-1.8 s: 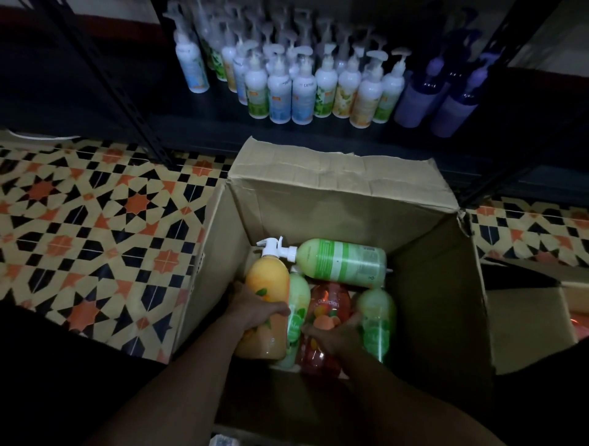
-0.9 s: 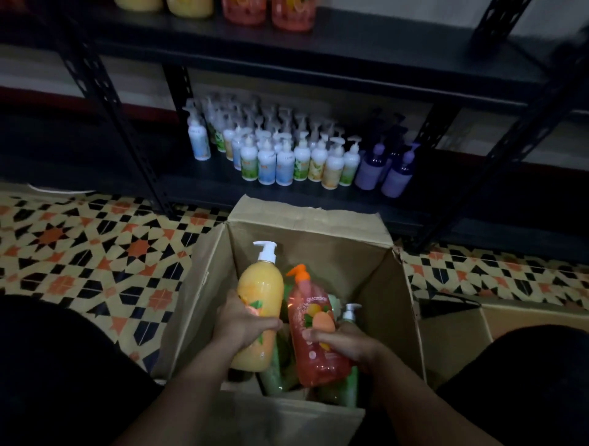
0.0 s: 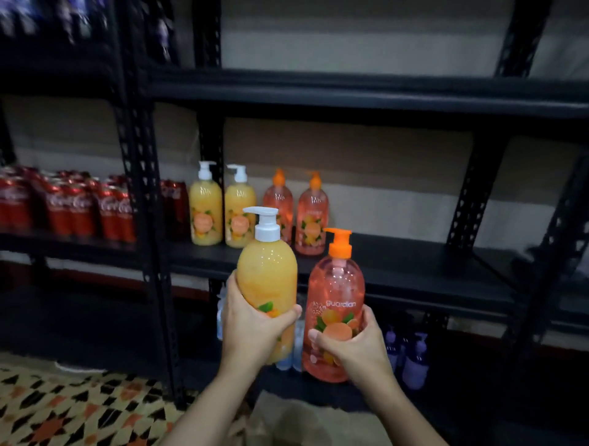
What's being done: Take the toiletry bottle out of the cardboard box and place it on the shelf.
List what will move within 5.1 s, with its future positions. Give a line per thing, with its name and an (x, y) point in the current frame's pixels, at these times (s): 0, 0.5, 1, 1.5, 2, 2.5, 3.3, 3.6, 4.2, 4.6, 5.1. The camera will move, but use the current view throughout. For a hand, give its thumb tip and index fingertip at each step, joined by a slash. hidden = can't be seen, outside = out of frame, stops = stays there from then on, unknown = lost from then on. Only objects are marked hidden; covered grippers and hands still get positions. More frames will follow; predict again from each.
yellow peach pump bottle: (267, 292) (256, 220) (241, 222) (244, 226) stops
pink grapefruit pump bottle: (334, 313) (323, 230) (321, 226) (329, 230) (335, 229) (345, 227) (357, 217) (351, 227) stops
left hand: (303, 307)/(242, 264) (284, 221)/(230, 191) (265, 222)/(219, 202) (267, 229)/(224, 208) (272, 231)/(231, 210) (271, 219)/(240, 206) (335, 265)/(297, 251) stops
right hand: (310, 341)/(340, 305) (297, 239)/(329, 217) (296, 238)/(325, 215) (303, 239)/(333, 219) (309, 237)/(340, 218) (319, 233)/(349, 219) (336, 224)/(364, 212) (331, 234)/(359, 223) (330, 245)/(357, 232) (331, 246)/(354, 233) (331, 241)/(370, 228)

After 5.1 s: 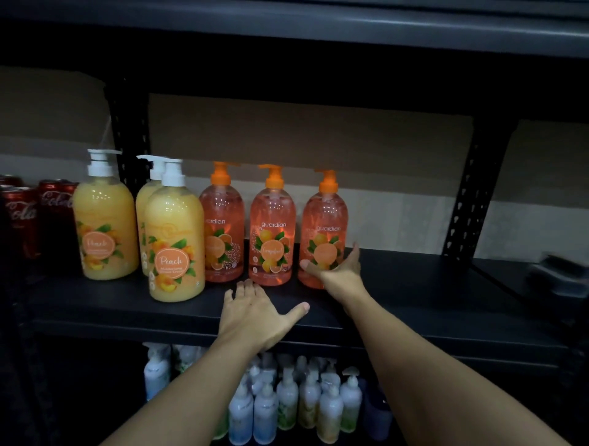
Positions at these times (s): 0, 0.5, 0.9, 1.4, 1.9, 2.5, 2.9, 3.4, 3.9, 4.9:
pink grapefruit pump bottle: (323, 236) (320, 214) stops
green melon pump bottle: hidden hidden outside outside outside outside outside outside outside (541, 403)
left hand: (307, 303)/(252, 279) (283, 427)/(272, 393) outside outside outside outside outside outside outside (458, 418)/(322, 308)
right hand: (298, 263)/(353, 240) (333, 401)/(337, 362) outside outside outside outside outside outside outside outside/(480, 355)

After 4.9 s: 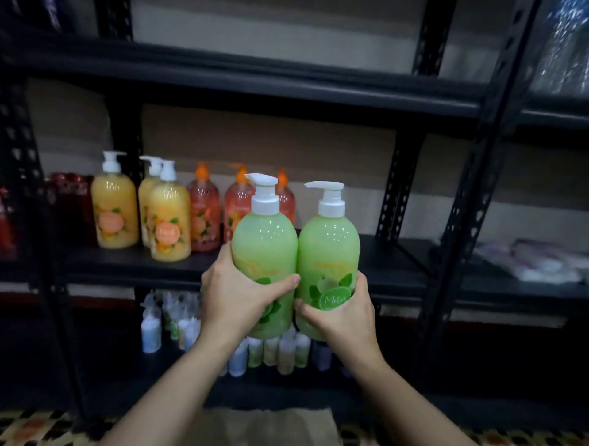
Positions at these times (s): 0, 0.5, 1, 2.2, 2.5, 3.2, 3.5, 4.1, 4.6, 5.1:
green melon pump bottle: (264, 267) (280, 203) (276, 223) (274, 231) (274, 229) stops
green melon pump bottle: (328, 271) (324, 218) (329, 226) (328, 220) (319, 224) (315, 229) stops
left hand: (299, 279)/(253, 245) (304, 210)/(268, 187) (298, 224)/(261, 210) (294, 256)/(261, 233) (294, 257)/(263, 232) (296, 255)/(264, 232) (293, 250)/(262, 232) (295, 253)/(260, 230) (294, 256)/(256, 231) (225, 319)/(209, 306)
right hand: (295, 306)/(335, 271) (297, 236)/(332, 218) (303, 242)/(336, 228) (303, 234)/(334, 225) (296, 236)/(328, 225) (293, 248)/(322, 229) (294, 247)/(323, 228) (295, 246)/(321, 228) (300, 236)/(334, 224) (298, 297)/(314, 272)

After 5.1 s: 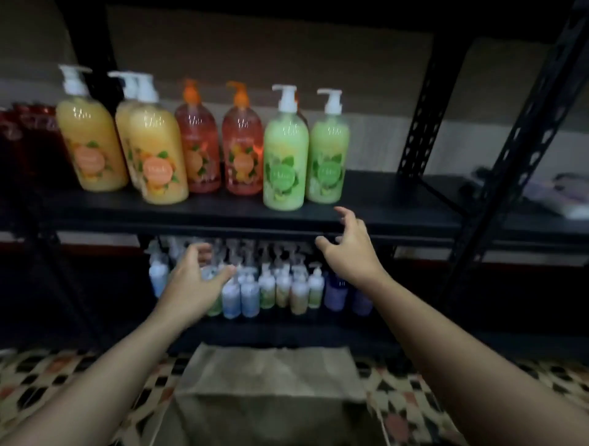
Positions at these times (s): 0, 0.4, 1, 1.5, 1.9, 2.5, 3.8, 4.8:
left hand: (234, 261)/(214, 248) (183, 439)/(153, 422) outside outside outside outside outside (228, 415)/(206, 380)
right hand: (317, 236)/(334, 208) outside outside outside outside outside outside outside

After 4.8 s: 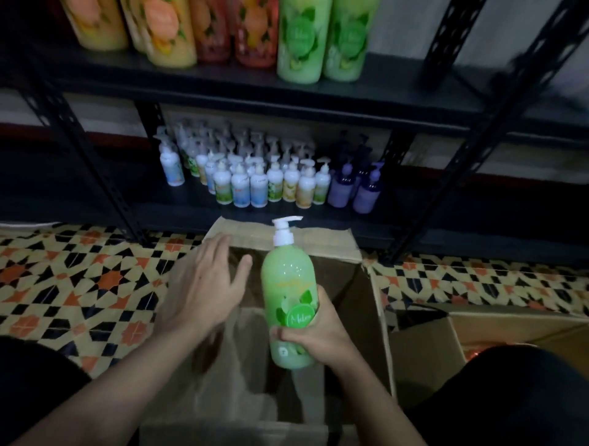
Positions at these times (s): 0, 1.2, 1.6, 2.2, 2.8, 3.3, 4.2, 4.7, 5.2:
green melon pump bottle: (291, 301) (399, 30) (391, 44) (390, 43) (390, 43) (390, 43) (392, 27) stops
left hand: (247, 252)/(226, 232) (318, 76)/(268, 74) (316, 78)/(268, 73) (318, 78)/(270, 74) (317, 78)/(269, 74) (318, 78)/(271, 76) (410, 161)/(390, 157) outside outside
right hand: (274, 338)/(298, 294) (368, 37)/(421, 5) (362, 52)/(406, 27) (358, 64)/(404, 37) (359, 66)/(395, 50) (359, 67)/(396, 50) (486, 180)/(487, 166) outside outside

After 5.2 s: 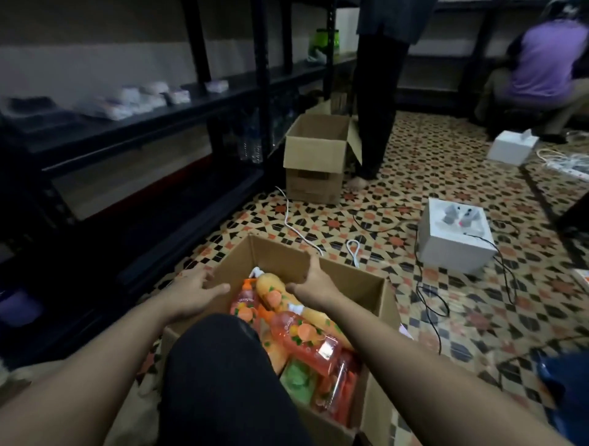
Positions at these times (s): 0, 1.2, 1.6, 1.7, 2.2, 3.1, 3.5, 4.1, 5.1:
pink grapefruit pump bottle: (245, 311) (238, 325) (235, 333) (235, 338) (211, 271) hidden hidden hidden hidden
pink grapefruit pump bottle: (303, 338) (286, 337) (289, 341) (289, 342) (270, 298) outside hidden hidden hidden
left hand: (231, 283)/(215, 275) (253, 335)/(224, 323) (254, 339)/(227, 333) (252, 340)/(230, 332) (232, 281)/(209, 264) outside unknown
right hand: (288, 286)/(308, 247) (267, 334)/(301, 321) (269, 345)/(305, 334) (270, 346)/(305, 335) (252, 310)/(285, 297) outside unknown

